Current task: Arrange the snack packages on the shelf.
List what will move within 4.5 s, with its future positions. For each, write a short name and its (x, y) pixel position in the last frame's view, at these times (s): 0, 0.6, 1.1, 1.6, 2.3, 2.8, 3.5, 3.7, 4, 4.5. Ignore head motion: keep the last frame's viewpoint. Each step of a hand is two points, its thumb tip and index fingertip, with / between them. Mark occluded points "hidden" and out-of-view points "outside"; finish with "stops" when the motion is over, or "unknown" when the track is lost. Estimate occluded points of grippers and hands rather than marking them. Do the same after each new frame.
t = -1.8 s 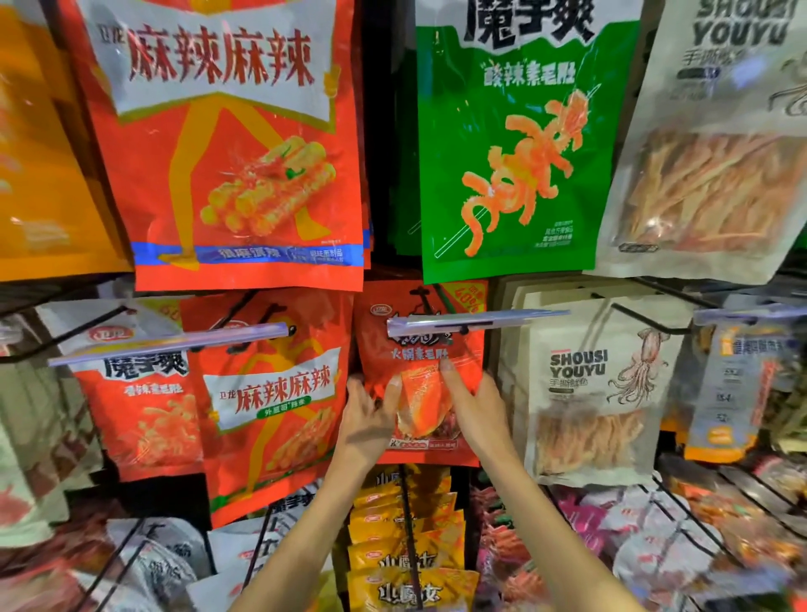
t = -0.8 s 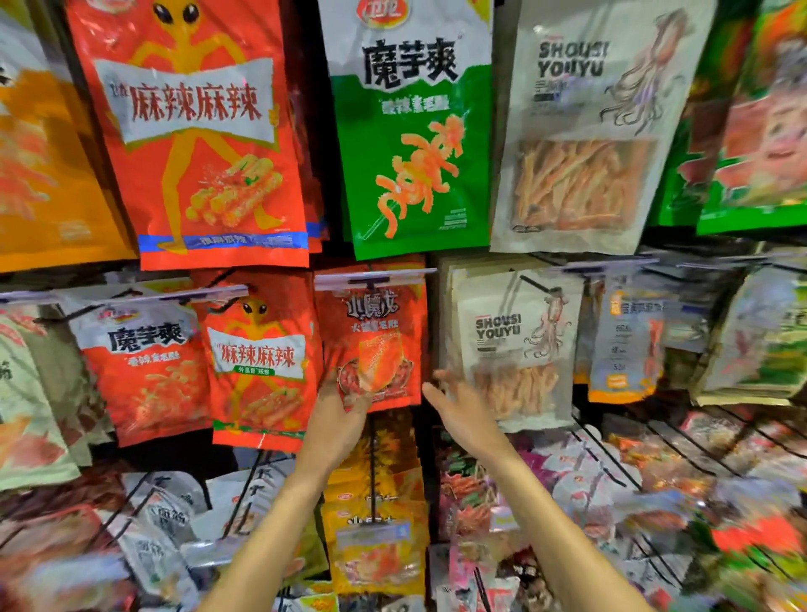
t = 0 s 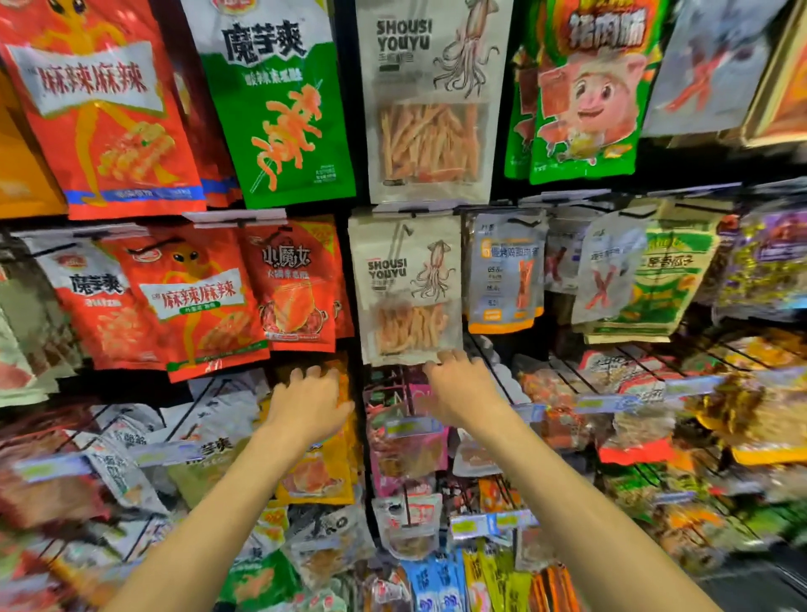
left hand: (351, 400)/(333, 372) (390, 308)/(352, 283) (383, 288)/(374, 280) (376, 276)/(365, 274) (375, 265)/(351, 278) (371, 283)/(353, 279) (407, 340)/(386, 324) (434, 379)/(408, 350) (472, 378)/(448, 351) (491, 298)/(460, 275)
right hand: (422, 393)/(434, 367) (446, 306)/(461, 296) (436, 288)/(450, 274) (429, 274)/(441, 268) (422, 272)/(425, 263) (427, 284)/(441, 276) (451, 341)/(462, 326) (491, 380)/(498, 352) (549, 381)/(554, 351) (546, 314)/(554, 292)

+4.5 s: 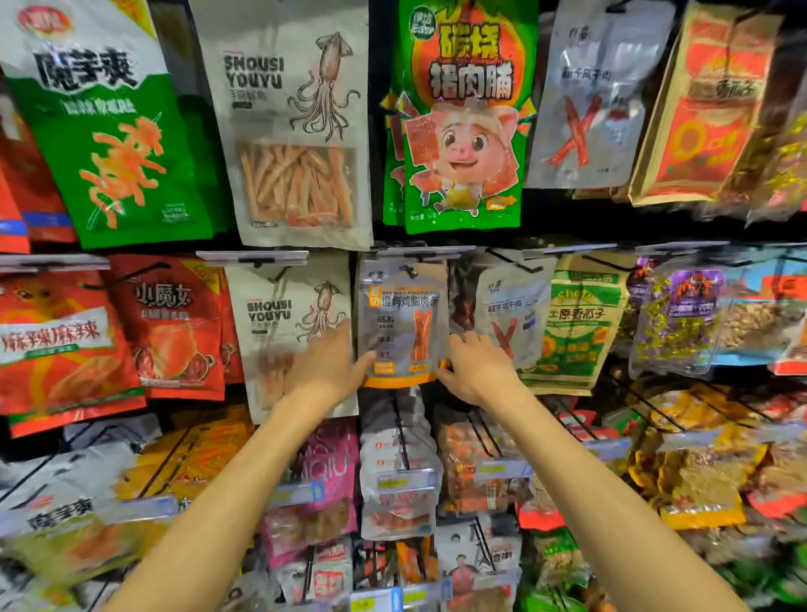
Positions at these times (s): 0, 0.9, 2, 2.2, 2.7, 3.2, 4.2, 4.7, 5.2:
small silver jerky packet: (512, 313) (512, 313) (512, 313) (512, 313) (512, 313) (512, 313) (496, 313) (484, 307) (491, 302)
left hand: (375, 349)/(349, 321) (389, 319)/(386, 316) (388, 340)/(364, 322) (393, 369)/(373, 351) (413, 421)/(386, 393) (496, 394)/(465, 363) (479, 311)/(471, 334) (471, 307)/(467, 320) (490, 331)/(468, 302)
right hand: (437, 366)/(452, 341) (412, 310)/(430, 316) (431, 343)/(427, 347) (432, 373)/(435, 365) (509, 415)/(502, 395) (567, 404)/(565, 376) (519, 314)/(527, 337) (511, 315)/(512, 329) (529, 333)/(530, 329)

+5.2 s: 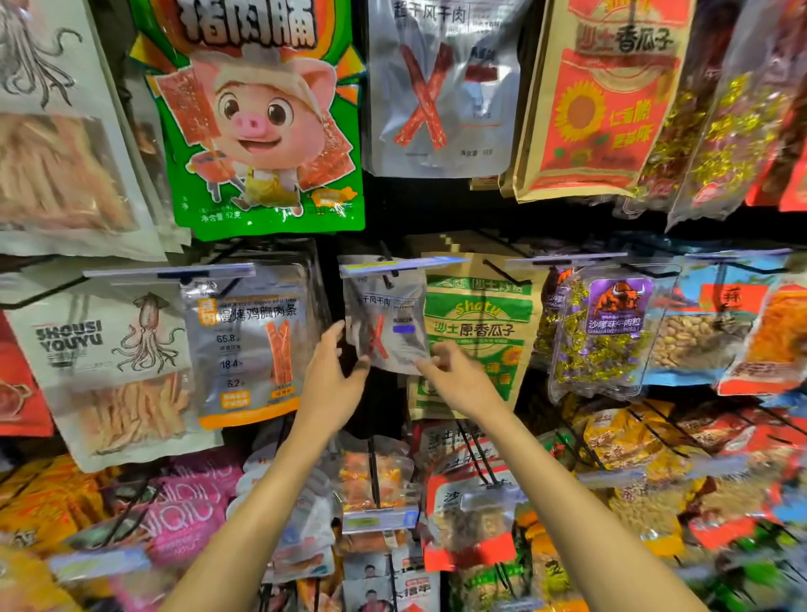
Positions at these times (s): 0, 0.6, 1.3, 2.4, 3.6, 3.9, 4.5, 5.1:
clear and purple beef cube pack: (605, 331) (605, 331) (605, 331) (605, 331) (605, 331) (605, 331) (605, 332) (585, 329)
left hand: (367, 357)/(345, 319) (456, 399)/(437, 379) (459, 360)/(415, 334) (439, 346)/(417, 357) (524, 413)/(495, 391) (584, 423)/(550, 404) (598, 325)/(546, 311) (583, 315)/(572, 325)
right hand: (417, 359)/(427, 351) (530, 402)/(535, 370) (510, 361)/(520, 342) (509, 320)/(499, 331) (613, 429)/(601, 402) (673, 430)/(659, 398) (646, 330)/(642, 327) (607, 324)/(629, 346)

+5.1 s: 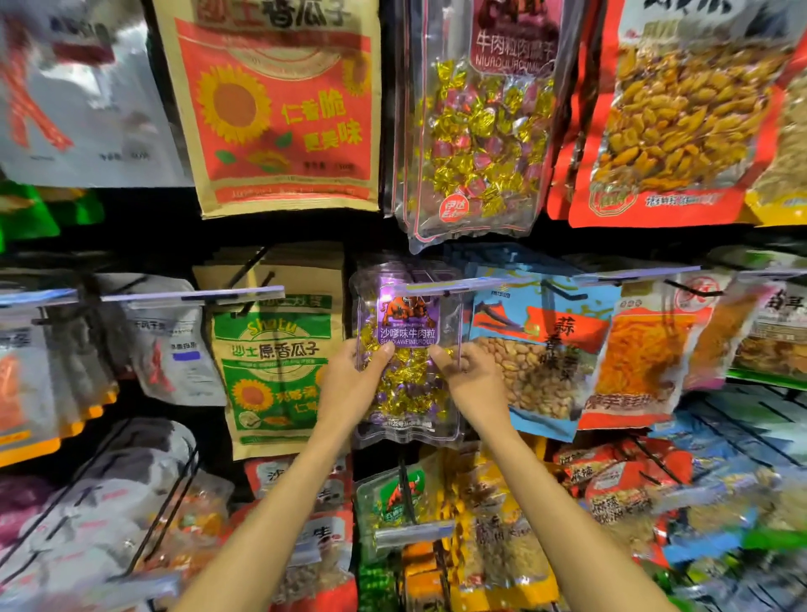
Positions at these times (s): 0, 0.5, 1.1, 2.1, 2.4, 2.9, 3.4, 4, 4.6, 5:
left hand: (393, 342)/(379, 353) (398, 350)/(362, 334) (396, 394)/(379, 356) (517, 374)/(469, 337) (511, 366)/(473, 346) (498, 348)/(477, 371) (494, 354)/(474, 366) (508, 404)/(483, 367) (620, 386)/(595, 347) (638, 361)/(579, 344)
right hand: (434, 350)/(454, 376) (434, 350)/(446, 352) (480, 394)/(482, 376) (600, 383)/(608, 349) (584, 359)/(576, 351) (567, 334)/(565, 358) (563, 347)/(565, 366) (619, 404)/(626, 389) (703, 402)/(704, 373) (696, 359)/(675, 358)

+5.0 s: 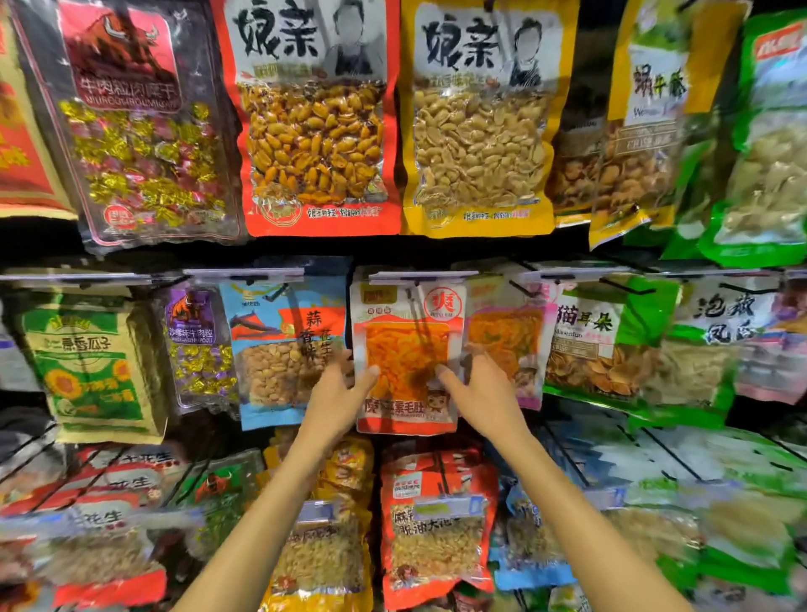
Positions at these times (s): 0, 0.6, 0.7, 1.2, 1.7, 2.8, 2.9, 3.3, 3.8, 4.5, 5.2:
pink and white konjac snack packet: (507, 338) (507, 338) (507, 338) (507, 338) (507, 338) (507, 338) (507, 338) (507, 338) (505, 345) (494, 342) (489, 340)
left hand: (381, 364)/(353, 349) (393, 351)/(376, 336) (390, 351)/(378, 340) (384, 344)/(378, 342) (386, 352)/(386, 354) (391, 435)/(373, 410) (407, 440)/(388, 414) (463, 421)/(445, 397) (504, 362)/(457, 353) (496, 334)/(485, 352) (472, 337)/(462, 349)
right hand: (434, 365)/(445, 366) (428, 355)/(455, 341) (425, 353)/(450, 344) (419, 348)/(453, 345) (421, 346)/(448, 348) (489, 447)/(497, 407) (502, 453)/(512, 412) (555, 430)/(564, 398) (560, 358)/(564, 343) (532, 325)/(540, 320) (523, 332)/(524, 343)

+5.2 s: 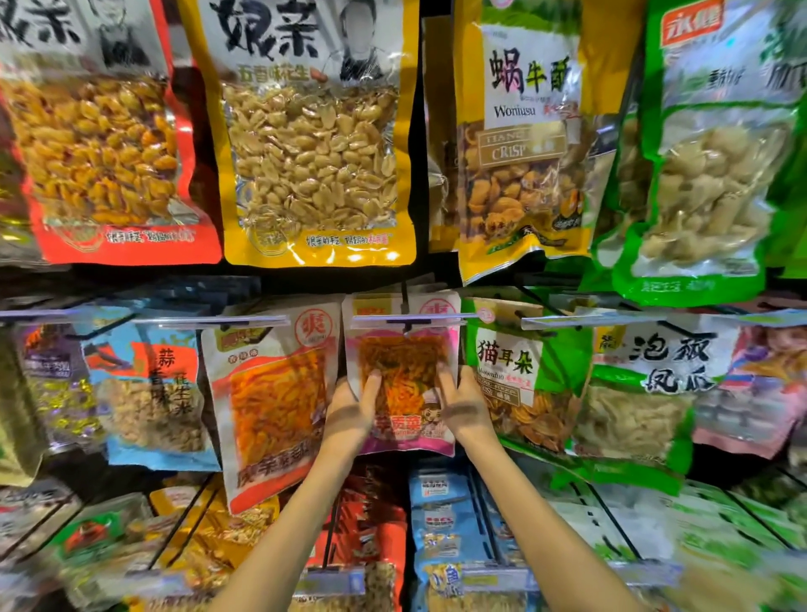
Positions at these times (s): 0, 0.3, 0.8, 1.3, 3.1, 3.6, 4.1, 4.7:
green cat-ear crisp packet: (523, 381) (523, 381) (523, 381) (523, 381) (497, 372) (513, 370) stops
left hand: (375, 374)/(367, 386) (376, 384)/(365, 388) (377, 418)/(360, 403) (439, 465)/(393, 415) (479, 378)/(454, 355) (473, 420)/(453, 419) (552, 478)/(524, 427) (611, 423)/(571, 398)
right hand: (438, 368)/(443, 379) (444, 379)/(447, 378) (468, 405)/(459, 405) (534, 470)/(537, 430) (508, 411)/(530, 405) (574, 430)/(583, 414) (696, 492)/(685, 455) (692, 430)/(733, 404)

